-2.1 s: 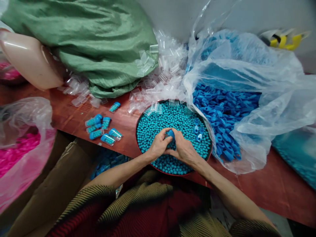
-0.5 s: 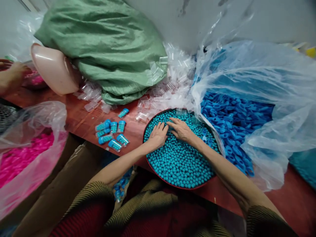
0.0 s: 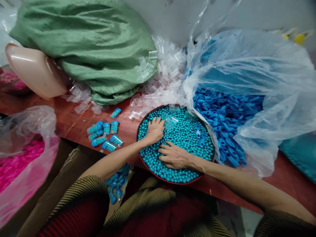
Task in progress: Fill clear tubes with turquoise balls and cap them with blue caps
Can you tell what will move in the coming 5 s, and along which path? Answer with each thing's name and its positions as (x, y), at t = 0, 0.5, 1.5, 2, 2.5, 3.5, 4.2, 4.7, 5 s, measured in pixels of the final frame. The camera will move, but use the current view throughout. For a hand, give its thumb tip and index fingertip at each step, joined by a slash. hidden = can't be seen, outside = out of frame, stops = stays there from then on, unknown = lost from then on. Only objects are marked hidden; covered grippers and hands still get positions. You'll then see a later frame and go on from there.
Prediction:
left hand: (163, 127)/(165, 121) (160, 124)/(167, 117) (162, 132)/(163, 129) (162, 134)/(163, 131) (158, 137)/(163, 133) (179, 153)/(180, 142) (174, 149)/(176, 144) (176, 148)/(176, 141) (175, 152)/(175, 146)
right hand: (164, 165)/(161, 162) (177, 138)/(172, 136) (175, 115)/(172, 113) (173, 125)/(170, 117) (175, 143)/(172, 140) (182, 151)/(180, 150) (187, 140)/(185, 133) (186, 140)/(183, 133) (178, 149)/(172, 144)

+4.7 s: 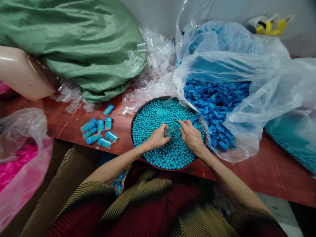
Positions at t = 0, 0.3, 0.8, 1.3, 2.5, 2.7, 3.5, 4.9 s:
left hand: (169, 138)/(169, 131) (169, 141)/(169, 136) (168, 144)/(168, 139) (161, 139)/(163, 126) (159, 132)/(158, 122) (159, 132)/(160, 120) (161, 135)/(165, 121) (153, 128)/(155, 109)
right hand: (178, 129)/(175, 123) (171, 139)/(165, 134) (177, 131)/(173, 126) (168, 131)/(165, 133) (166, 108)/(165, 102) (166, 118)/(162, 116) (180, 115)/(177, 110) (151, 154)/(147, 153)

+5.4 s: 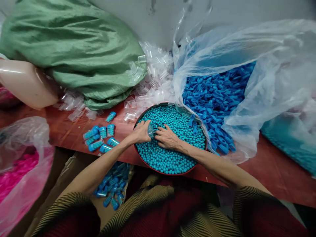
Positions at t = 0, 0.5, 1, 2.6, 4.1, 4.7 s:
blue cap: hidden hidden hidden hidden (175, 130) (167, 135)
left hand: (149, 139)/(150, 121) (151, 144)/(153, 125) (156, 143)/(154, 123) (168, 137)/(159, 118) (164, 139)/(165, 135) (167, 140)/(167, 131)
right hand: (157, 143)/(156, 140) (170, 114)/(167, 114) (166, 111)/(162, 116) (163, 121)/(159, 119) (176, 133)/(173, 130) (170, 135)/(168, 136)

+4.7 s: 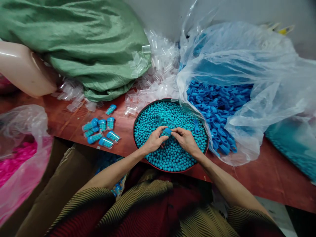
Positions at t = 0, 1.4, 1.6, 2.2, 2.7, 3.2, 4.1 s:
clear plastic tube: (165, 137) (165, 143) (163, 144) (123, 134) (127, 132) stops
blue cap: (167, 132) (164, 135) (161, 136) (125, 132) (124, 130) stops
blue cap: hidden hidden hidden (196, 123) (170, 128) (169, 128) (168, 131)
left hand: (167, 137)/(168, 128) (169, 136)/(168, 133) (166, 138)/(166, 136) (127, 131)/(126, 126) (167, 132)/(167, 127) (166, 130)/(167, 129) (169, 136)/(171, 130)
right hand: (171, 132)/(168, 132) (159, 148)/(163, 129) (155, 150)/(159, 131) (198, 130)/(194, 130) (175, 130)/(173, 127) (173, 130)/(169, 127) (172, 134)/(171, 139)

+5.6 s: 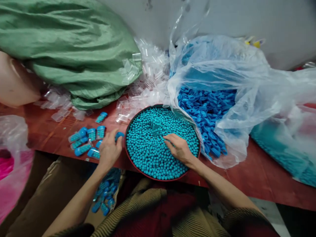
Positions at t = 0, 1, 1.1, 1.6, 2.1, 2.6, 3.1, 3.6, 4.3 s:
clear plastic tube: hidden hidden hidden hidden (156, 133) (156, 136) (155, 136) (157, 138) (157, 140)
blue cap: hidden hidden hidden hidden (173, 133) (173, 131) (170, 133) (161, 135) (159, 138)
left hand: (122, 136)/(120, 129) (160, 134)/(160, 130) (160, 134)/(160, 130) (159, 135)/(161, 131) (159, 134)/(159, 132) (160, 137)/(159, 135) (159, 139)/(158, 136) (163, 139)/(161, 135) (161, 141)/(160, 135)
right hand: (166, 141)/(162, 136) (178, 120)/(175, 117) (184, 118)/(180, 116) (172, 126)/(169, 124) (175, 131)/(169, 131) (169, 134)/(170, 130) (168, 137)/(164, 130) (165, 139)/(159, 134) (165, 140)/(164, 134)

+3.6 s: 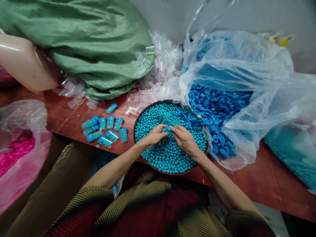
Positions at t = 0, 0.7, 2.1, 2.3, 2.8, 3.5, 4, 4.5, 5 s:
clear plastic tube: (165, 132) (165, 134) (125, 131) (127, 132) (130, 133) stops
clear plastic tube: hidden hidden hidden hidden (164, 121) (166, 123) (167, 127) (166, 130) (167, 130)
blue cap: (168, 130) (167, 132) (127, 131) (128, 133) (130, 138) stops
blue cap: hidden hidden hidden hidden hidden (170, 122) (171, 126) (172, 130) (171, 127)
left hand: (171, 134)/(169, 130) (170, 135)/(169, 130) (126, 128)/(126, 122) (141, 125)/(141, 119) (167, 124)/(165, 118) (168, 125)/(168, 124) (170, 128)/(170, 126) (168, 130)/(170, 125) (172, 132)/(172, 122)
right hand: (173, 133)/(167, 128) (173, 135)/(172, 128) (178, 119)/(175, 117) (179, 114)/(177, 115) (180, 129)/(181, 128) (174, 125)/(170, 121) (174, 127)/(170, 123) (177, 131)/(175, 131) (174, 128)/(173, 129)

